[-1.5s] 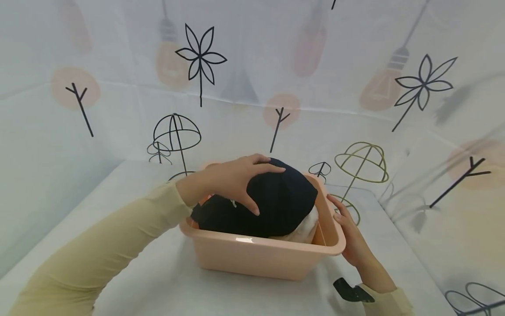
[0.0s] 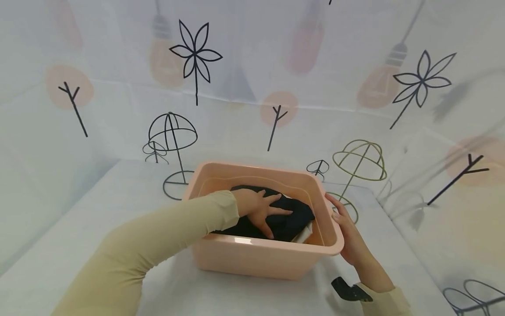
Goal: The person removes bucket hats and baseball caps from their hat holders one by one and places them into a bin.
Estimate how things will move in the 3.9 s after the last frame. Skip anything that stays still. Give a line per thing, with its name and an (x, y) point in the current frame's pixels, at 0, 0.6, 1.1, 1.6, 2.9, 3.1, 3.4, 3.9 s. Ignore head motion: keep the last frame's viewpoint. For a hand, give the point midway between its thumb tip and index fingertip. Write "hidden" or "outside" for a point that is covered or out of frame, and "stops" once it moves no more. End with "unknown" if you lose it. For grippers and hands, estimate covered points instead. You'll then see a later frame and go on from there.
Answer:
black baseball cap with white R: (267, 219) (262, 213) (260, 213) (262, 216) (259, 211) stops
left hand: (290, 225) (276, 213) (269, 213) (270, 220) (265, 204) (263, 198) (257, 190) unknown

